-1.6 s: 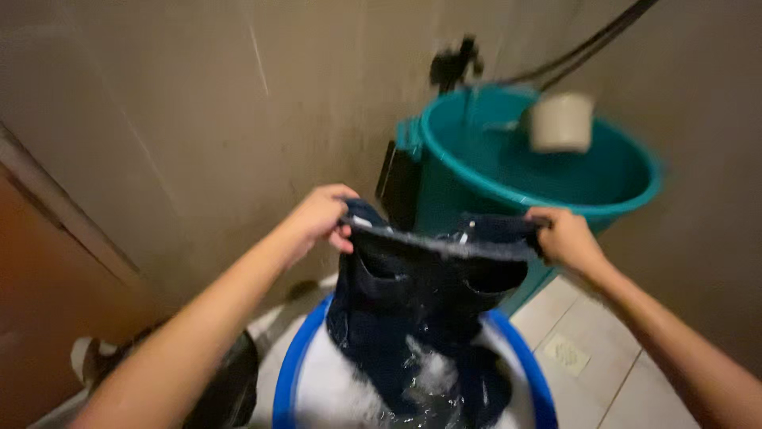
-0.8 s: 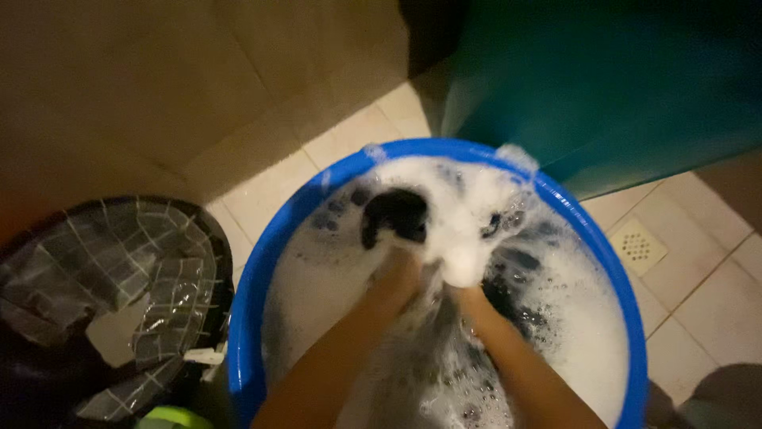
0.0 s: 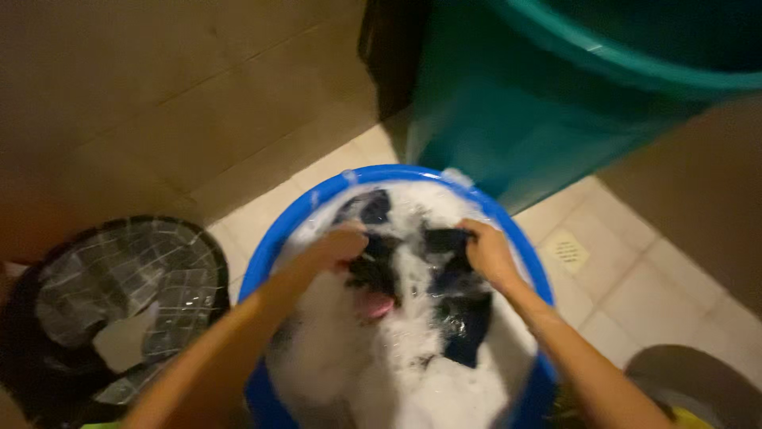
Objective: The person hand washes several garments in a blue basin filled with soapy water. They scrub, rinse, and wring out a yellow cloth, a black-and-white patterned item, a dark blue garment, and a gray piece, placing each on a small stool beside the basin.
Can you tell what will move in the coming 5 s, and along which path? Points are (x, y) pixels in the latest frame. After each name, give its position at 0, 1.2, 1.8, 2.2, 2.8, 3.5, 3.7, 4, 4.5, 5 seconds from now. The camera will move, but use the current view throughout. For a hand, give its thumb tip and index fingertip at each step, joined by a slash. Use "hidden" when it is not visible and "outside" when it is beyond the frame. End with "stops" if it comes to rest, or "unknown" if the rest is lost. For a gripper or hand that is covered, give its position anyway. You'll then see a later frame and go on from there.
dark blue denim garment: (429, 280) (481, 179) outside (574, 142) (382, 333) (467, 243) (433, 262) (383, 298) (398, 282) (364, 324)
left hand: (371, 233)/(365, 222) (472, 296)/(362, 172) (466, 169)/(431, 160) outside (306, 378)/(341, 298) (344, 181)/(340, 181) (374, 163)/(362, 160) (369, 118)/(359, 121) (344, 118)/(377, 100) (284, 391)/(310, 340)
right hand: (473, 240)/(459, 227) outside unknown

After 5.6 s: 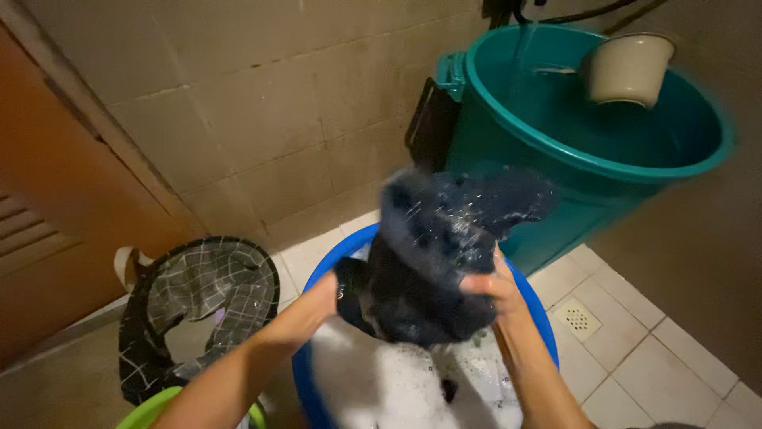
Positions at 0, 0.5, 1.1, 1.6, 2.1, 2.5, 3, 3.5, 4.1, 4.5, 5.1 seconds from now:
dark blue denim garment: (435, 260) (411, 306) (417, 293) (562, 289) outside outside outside outside outside (598, 374) (598, 374)
left hand: (345, 249)/(357, 249) (429, 227)/(429, 231) (464, 207)/(463, 202) (535, 174)/(549, 170) outside outside outside outside outside/(652, 415) (436, 325)/(437, 310) (365, 351)/(360, 347)
right hand: (466, 283)/(456, 222) (449, 369)/(422, 321) (445, 334)/(448, 315) (602, 340)/(588, 343) outside outside outside outside outside (532, 369)/(541, 340) (441, 347)/(456, 329)

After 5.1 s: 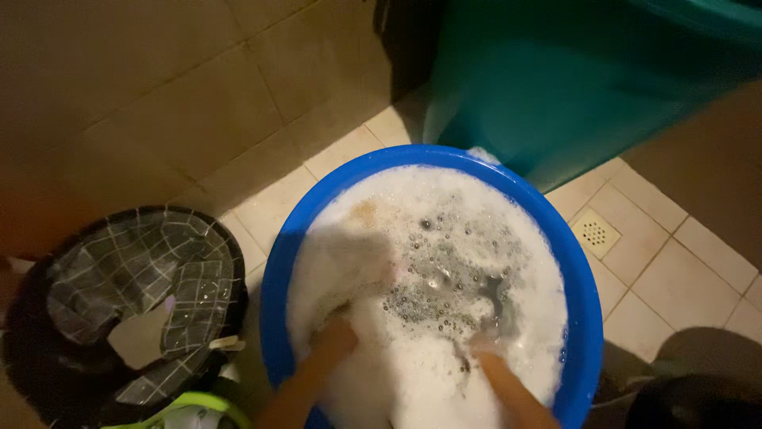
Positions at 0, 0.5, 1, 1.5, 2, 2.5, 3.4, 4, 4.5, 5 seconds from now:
gray-green printed shirt: hidden (388, 320) (372, 287) (401, 290) (410, 255) (434, 308) (445, 284) (419, 276) (464, 301) (440, 294)
left hand: (355, 325)/(349, 320) (393, 294)/(395, 279) (365, 282)/(368, 258) (319, 232)/(318, 217) (416, 269)/(405, 249) (427, 279)/(428, 269) (390, 283)/(387, 272) (446, 335)/(447, 324) (407, 294)/(396, 275) (417, 281)/(390, 243)
right hand: (446, 316)/(461, 290) (411, 291)/(417, 262) (394, 324)/(392, 281) (457, 280)/(454, 274) (434, 271)/(454, 255) (440, 248)/(450, 247) (518, 295)/(521, 272) (491, 346)/(476, 318) (555, 294)/(542, 273) (460, 288)/(469, 274)

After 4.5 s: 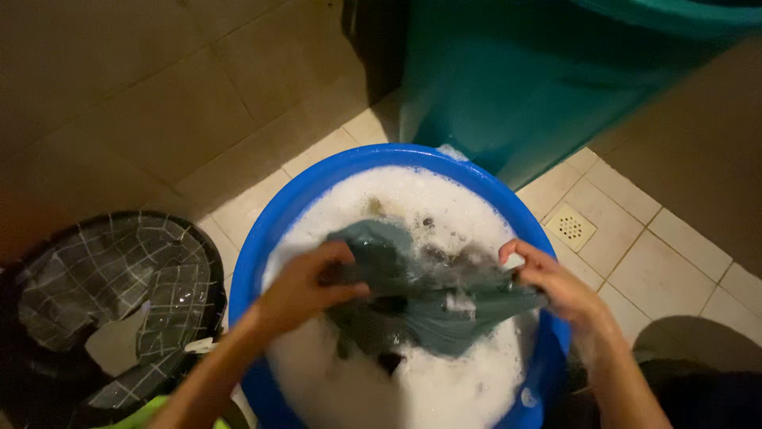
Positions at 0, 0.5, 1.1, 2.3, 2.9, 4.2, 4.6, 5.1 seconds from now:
gray-green printed shirt: (423, 296) (406, 291) (385, 310) (409, 298) (423, 298) (500, 257) (475, 322) (465, 334)
left hand: (363, 291)/(353, 273) (382, 279)/(356, 243) (371, 257)/(381, 261) (390, 259)/(390, 245) (387, 308)/(386, 290) (452, 285)/(441, 262) (495, 324)/(515, 296) (405, 330)/(423, 327)
right hand: (511, 285)/(499, 266) (427, 285)/(437, 270) (383, 245)/(387, 245) (444, 280)/(464, 247) (426, 316)/(428, 294) (621, 246)/(601, 232) (494, 329)/(462, 325) (536, 314)/(541, 290)

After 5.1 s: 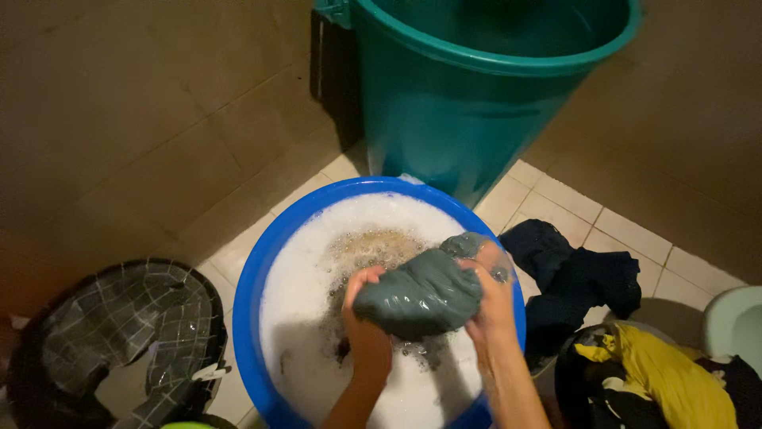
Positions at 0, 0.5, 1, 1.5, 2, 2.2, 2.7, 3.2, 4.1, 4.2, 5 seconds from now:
dark blue denim garment: (569, 280) (569, 280) (569, 280) (569, 280) (569, 280) (569, 280) (569, 280) (565, 260) (581, 234) (606, 221) (563, 242)
gray-green printed shirt: (423, 293) (428, 302) (552, 343) (715, 394) (685, 410) (680, 409) (674, 368) stops
left hand: (374, 289)/(388, 287) (422, 282)/(430, 283) (503, 328)/(517, 308) (701, 340)/(713, 320) (663, 351)/(670, 342) (661, 349)/(669, 344) (534, 279)/(546, 272) (508, 242)/(509, 238) (543, 262)/(540, 201) (595, 259)/(580, 176) (591, 244)/(548, 187)
right hand: (466, 264)/(469, 248) (436, 324)/(433, 313) (637, 337)/(625, 339) outside outside outside (734, 380)/(751, 366) (576, 268)/(586, 245) (614, 236)/(600, 243) (639, 216)/(619, 222) (620, 258)/(545, 222)

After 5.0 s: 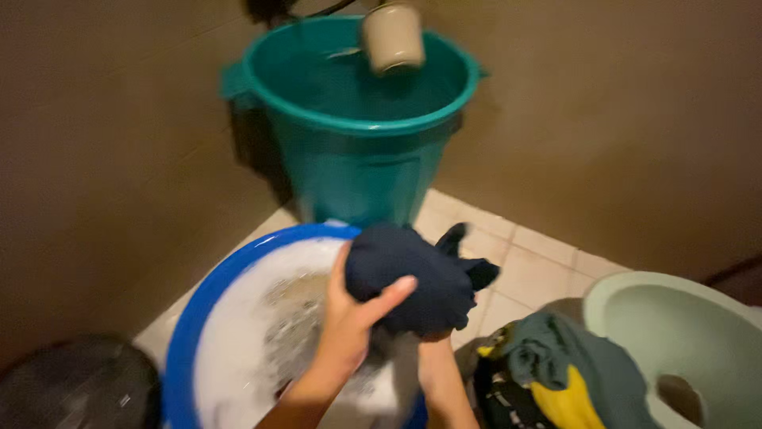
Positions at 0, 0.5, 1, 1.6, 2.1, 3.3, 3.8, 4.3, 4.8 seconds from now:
dark blue denim garment: (417, 280) (399, 259) (301, 338) (336, 302) (486, 268) (624, 422) (597, 404) (610, 417) (586, 419)
left hand: (402, 283)/(381, 246) (270, 284)/(294, 289) (345, 274)/(326, 282) (366, 211)/(344, 203) (462, 162)/(444, 148) (564, 403)/(552, 350) outside/(565, 406) outside/(556, 391) (408, 325)/(407, 295)
right hand: (475, 283)/(430, 262) (423, 249)/(402, 229) (347, 388)/(312, 325) (359, 333)/(334, 304) (549, 316)/(482, 295) (698, 421)/(682, 367) (651, 408)/(662, 379) (669, 408)/(669, 372) (524, 345)/(532, 312)

